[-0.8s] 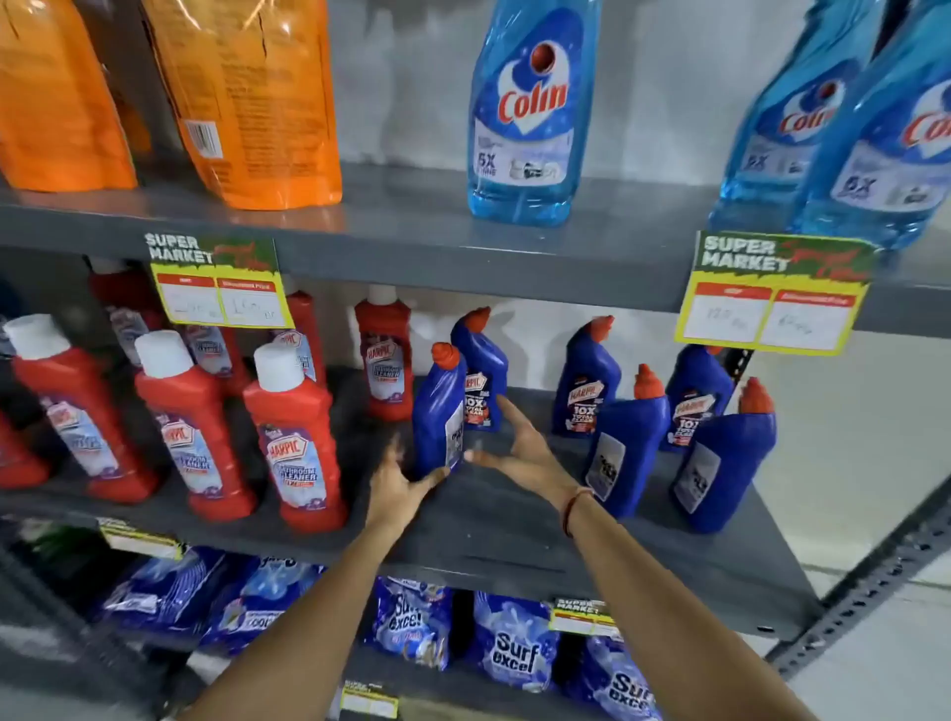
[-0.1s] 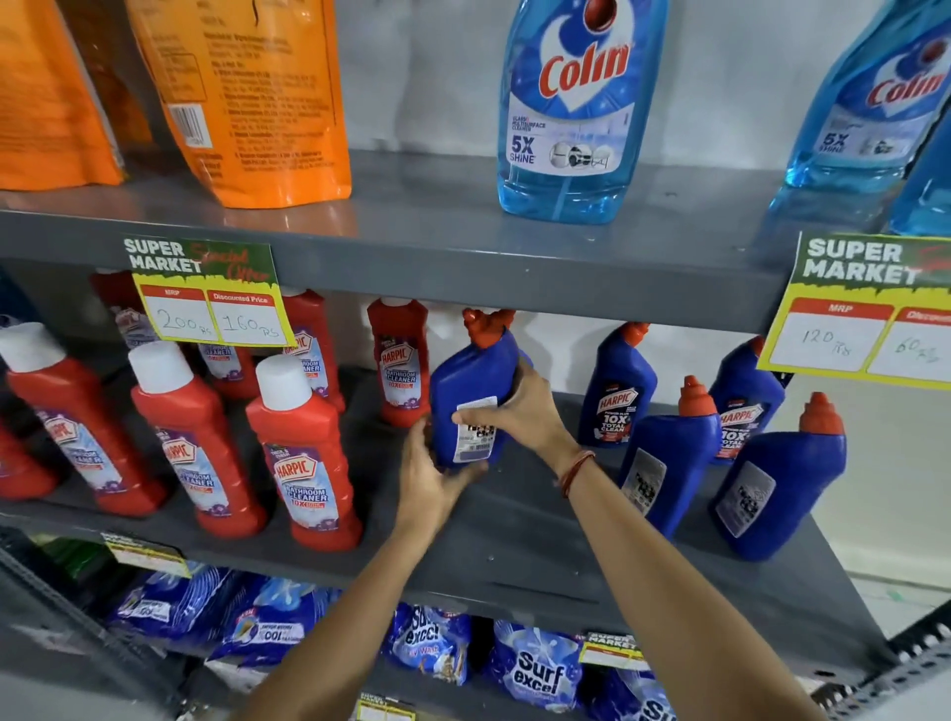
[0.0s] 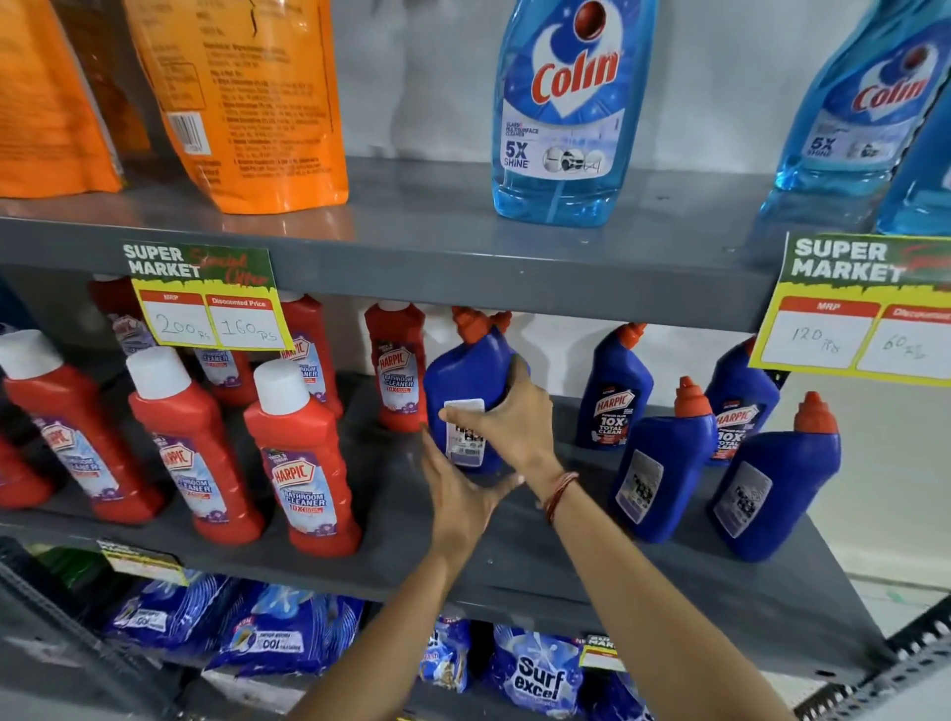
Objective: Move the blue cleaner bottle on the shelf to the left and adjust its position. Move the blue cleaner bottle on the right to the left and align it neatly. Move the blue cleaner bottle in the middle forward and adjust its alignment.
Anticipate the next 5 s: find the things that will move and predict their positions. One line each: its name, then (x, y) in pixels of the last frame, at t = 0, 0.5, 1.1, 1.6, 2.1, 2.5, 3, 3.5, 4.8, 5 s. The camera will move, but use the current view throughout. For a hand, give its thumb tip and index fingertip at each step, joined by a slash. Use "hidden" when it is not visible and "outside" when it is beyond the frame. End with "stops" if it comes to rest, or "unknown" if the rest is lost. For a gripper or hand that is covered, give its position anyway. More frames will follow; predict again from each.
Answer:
blue Harpic bottle with orange cap: (467, 398) (482, 417) (478, 439) stops
blue Harpic bottle with orange cap: (664, 464) (664, 464) (664, 464) (665, 464) (637, 432) (603, 440) (616, 450) stops
left hand: (518, 471)/(446, 420) (492, 493)/(488, 460) (478, 497)/(460, 461) (620, 524)/(603, 474) (645, 515)/(627, 465) (604, 521)/(593, 477) (595, 509)/(567, 468) (739, 550)/(708, 488) (734, 535)/(719, 513) (728, 538)/(702, 519)
right hand: (444, 411)/(490, 364) (467, 441)/(490, 395) (481, 456)/(509, 424) (642, 474)/(690, 455) (623, 456)/(654, 436) (610, 475)/(626, 445) (624, 489)/(647, 463) (745, 481)/(787, 473) (759, 490)/(789, 457) (770, 521)/(781, 496)

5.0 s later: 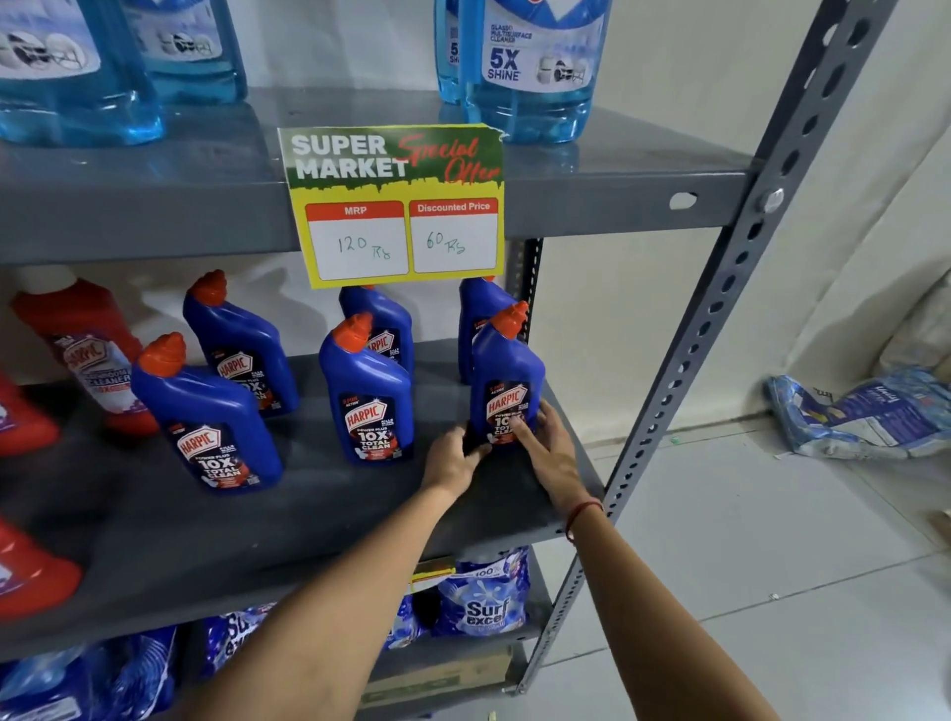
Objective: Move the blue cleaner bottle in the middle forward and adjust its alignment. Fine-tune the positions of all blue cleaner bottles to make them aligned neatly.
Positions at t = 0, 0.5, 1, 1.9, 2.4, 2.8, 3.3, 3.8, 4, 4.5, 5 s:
blue Harpic bottle with orange cap: (208, 421) (208, 421) (208, 421) (208, 421) (208, 421) (208, 421) (208, 421) (208, 421) (207, 419) (208, 474) (204, 486)
blue Harpic bottle with orange cap: (367, 394) (367, 394) (367, 394) (368, 395) (390, 423) (399, 446) (394, 459) stops
blue Harpic bottle with orange cap: (505, 381) (530, 417) (538, 433) stops
left hand: (490, 445)/(473, 435) (506, 489)/(491, 473) (513, 506)/(497, 486) (367, 458)/(348, 431) (382, 492)/(366, 469) (385, 524)/(368, 496) (338, 516)/(324, 484) (205, 480)/(171, 464) (213, 464)/(205, 447) (206, 540)/(194, 510) (201, 555)/(189, 528)
right hand: (513, 421)/(525, 397) (539, 463)/(553, 441) (550, 480)/(562, 456) (372, 426)/(392, 404) (399, 468)/(418, 438) (413, 505)/(431, 468) (419, 513)/(431, 498) (241, 480)/(278, 431) (224, 471)/(258, 417) (243, 520)/(266, 481) (239, 535)/(270, 492)

